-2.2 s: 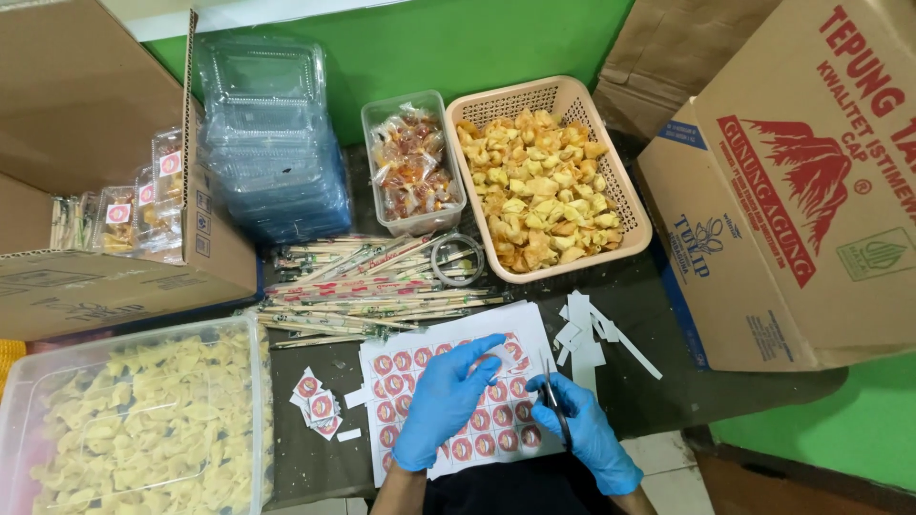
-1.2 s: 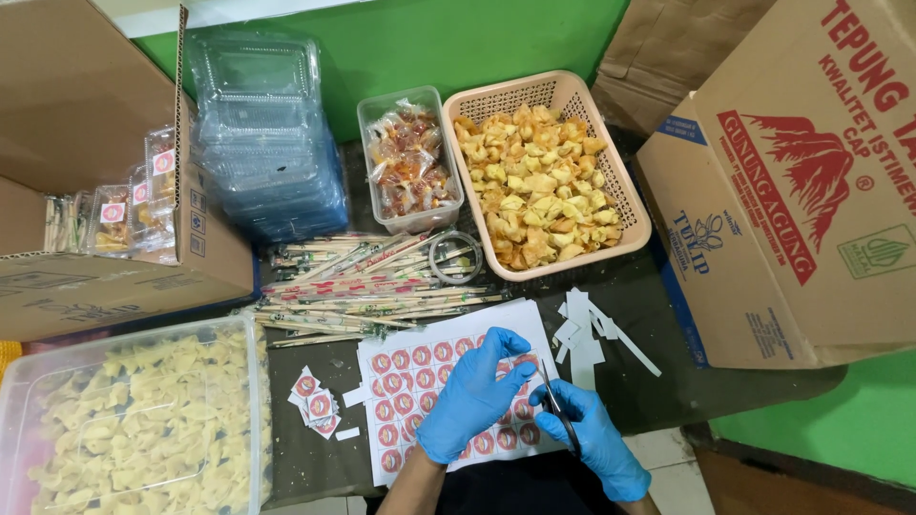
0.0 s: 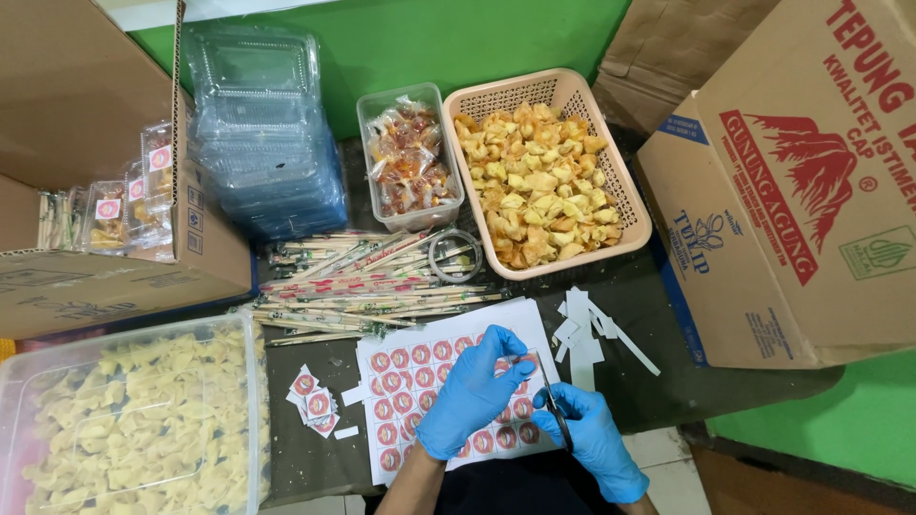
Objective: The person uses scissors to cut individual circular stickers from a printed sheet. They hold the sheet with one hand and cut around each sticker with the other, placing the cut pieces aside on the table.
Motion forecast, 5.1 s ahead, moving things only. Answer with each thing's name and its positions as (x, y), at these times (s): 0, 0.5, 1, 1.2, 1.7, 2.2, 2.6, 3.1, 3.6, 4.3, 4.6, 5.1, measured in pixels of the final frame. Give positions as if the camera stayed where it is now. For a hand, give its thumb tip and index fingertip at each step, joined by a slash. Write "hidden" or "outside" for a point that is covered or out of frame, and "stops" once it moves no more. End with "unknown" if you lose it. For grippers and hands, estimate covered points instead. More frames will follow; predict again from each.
black-handled scissors: (552, 403) (556, 401) (576, 391) (577, 387) (580, 382) (531, 397) (546, 390) (557, 382) (543, 405) (533, 415) stops
strip of round red stickers: (515, 365) (522, 366) (536, 361) (538, 361) (488, 321) (476, 324) (489, 355) (506, 396) (492, 379) stops
left hand: (532, 361)/(520, 353) (537, 367)/(528, 359) (536, 366)/(536, 341) (535, 364)/(533, 346) (490, 339)/(497, 331) (491, 342)/(491, 328) (461, 354)/(437, 311) (513, 398)/(511, 403) (496, 377)/(490, 369) (501, 379)/(465, 405) stops
right hand: (533, 412)/(529, 401) (536, 409)/(533, 400) (558, 392)/(553, 389) (559, 389)/(557, 394) (556, 381)/(562, 367) (506, 401)/(512, 378) (518, 399)/(524, 372) (523, 394)/(533, 367) (520, 409)/(515, 403) (519, 428)/(511, 422) stops

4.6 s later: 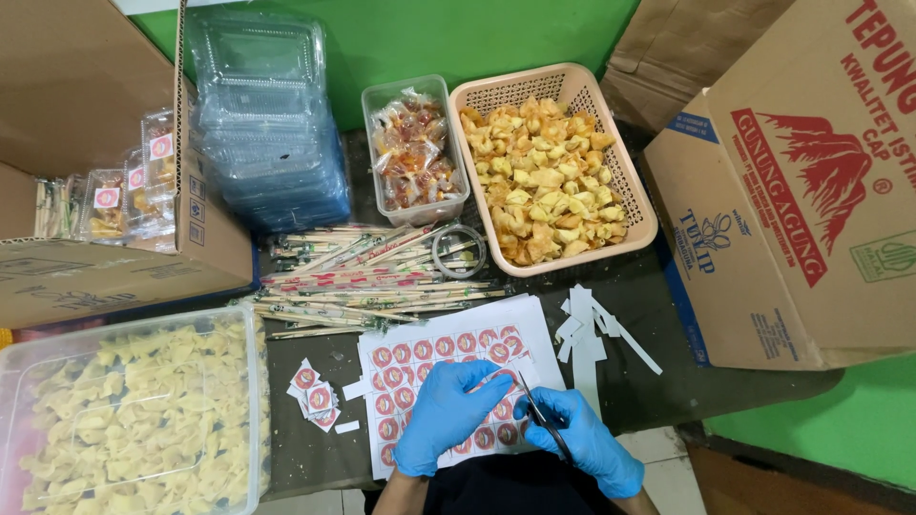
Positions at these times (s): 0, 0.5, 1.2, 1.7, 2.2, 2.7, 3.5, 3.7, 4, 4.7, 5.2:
black-handled scissors: (537, 412) (535, 409) (543, 406) (572, 399) (587, 395) (522, 407) (524, 409) (524, 409) (524, 409) (524, 406) (527, 403)
strip of round red stickers: (499, 379) (498, 378) (506, 375) (532, 371) (517, 363) (495, 366) stops
left hand: (508, 377)/(470, 402) (507, 373)/(473, 403) (517, 373)/(481, 398) (536, 372)/(496, 387) (518, 362)/(490, 382) (498, 364)/(470, 384) (499, 367)/(472, 389) (498, 366)/(472, 389) (500, 366)/(475, 390) (504, 366)/(475, 389) (510, 369)/(477, 389)
right hand: (523, 425)/(516, 419) (518, 426)/(513, 413) (523, 420)/(521, 412) (557, 403)/(552, 401) (572, 389)/(563, 387) (508, 416)/(497, 404) (510, 418)/(501, 411) (511, 417)/(501, 411) (511, 417)/(502, 409) (511, 418)/(504, 406) (514, 411)/(508, 407)

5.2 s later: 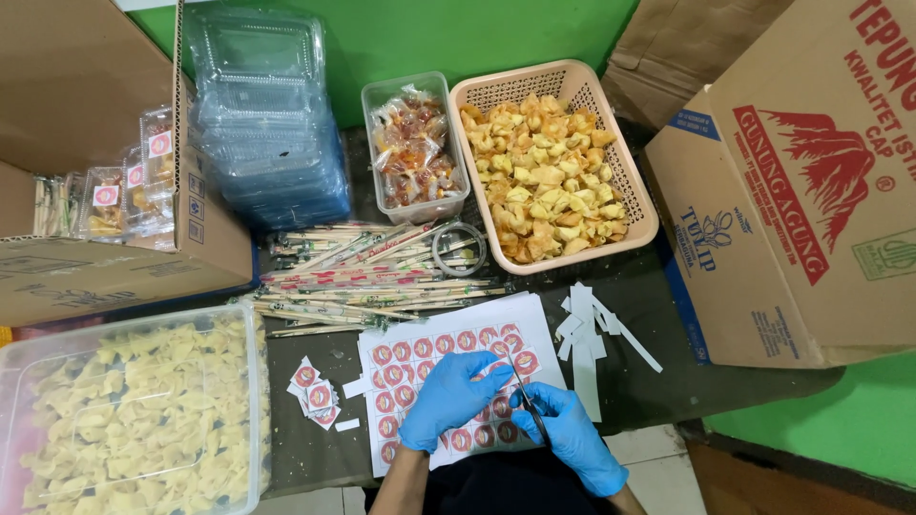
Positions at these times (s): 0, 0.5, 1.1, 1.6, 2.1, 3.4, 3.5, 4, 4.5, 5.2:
strip of round red stickers: (498, 368) (480, 365) (480, 356) (489, 364) (489, 365) (489, 366) (482, 369) (480, 372) (476, 361) (484, 372)
left hand: (509, 367)/(476, 387) (481, 362)/(448, 380) (476, 358)/(466, 342) (486, 364)/(463, 384) (487, 364)/(470, 386) (491, 365)/(465, 385) (493, 367)/(466, 387) (477, 371)/(480, 374) (475, 362)/(466, 352) (485, 373)/(472, 395)
right hand: (513, 409)/(507, 405) (516, 392)/(509, 408) (498, 417)/(491, 415) (500, 417)/(495, 414) (502, 417)/(493, 412) (501, 414)/(498, 406) (503, 412)/(498, 406) (508, 400)/(505, 401) (509, 398)/(501, 400) (500, 421)/(487, 406)

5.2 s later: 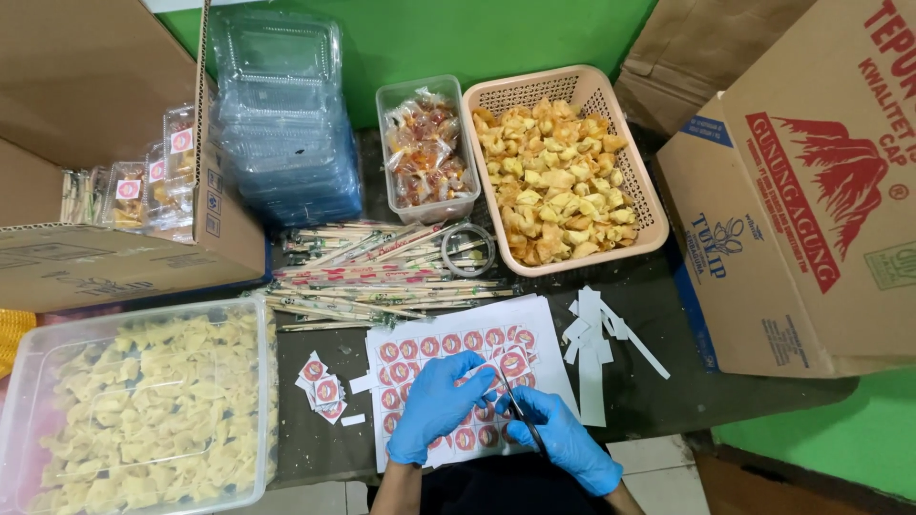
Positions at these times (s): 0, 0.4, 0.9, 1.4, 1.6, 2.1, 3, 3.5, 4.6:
left hand: (490, 371)/(477, 392) (488, 368)/(471, 388) (491, 364)/(479, 381) (490, 367)/(473, 384) (491, 366)/(476, 385) (494, 364)/(482, 382) (481, 365)/(453, 384) (476, 355)/(451, 375) (488, 360)/(483, 380)
right hand: (504, 419)/(491, 405) (502, 419)/(491, 403) (502, 416)/(492, 404) (502, 418)/(493, 405) (505, 420)/(494, 407) (503, 420)/(499, 410) (514, 397)/(510, 399) (508, 393)/(504, 398) (498, 413)/(493, 407)

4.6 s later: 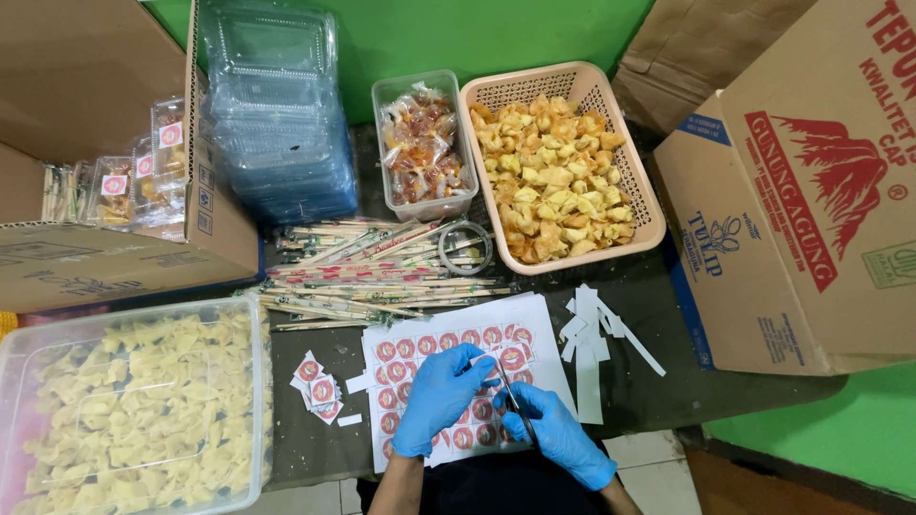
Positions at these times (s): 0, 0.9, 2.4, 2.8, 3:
black-handled scissors: (514, 399) (517, 400) (563, 374) (549, 376) (543, 378)
left hand: (489, 360)/(483, 380) (496, 361)/(486, 382) (400, 367)/(382, 341) (413, 381)/(373, 338) (410, 380)/(388, 351)
right hand: (499, 413)/(493, 407) (502, 410)/(500, 410) (548, 371)/(541, 371) (535, 373)/(528, 370) (528, 379)/(522, 378)

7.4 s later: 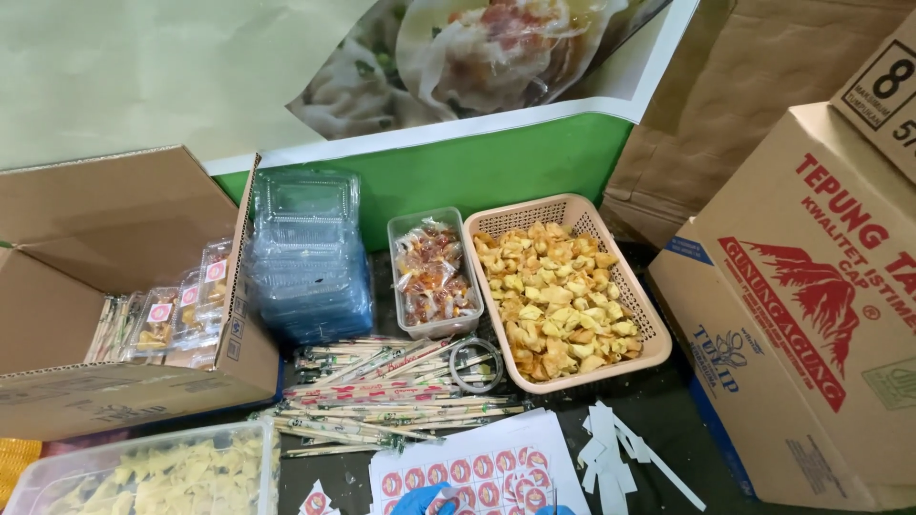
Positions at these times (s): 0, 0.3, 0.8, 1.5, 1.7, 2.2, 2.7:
black-handled scissors: hidden outside (559, 494) (564, 499) (575, 495) outside outside
strip of round red stickers: hidden outside (470, 484) (509, 499) (515, 501) (532, 481) (553, 479)

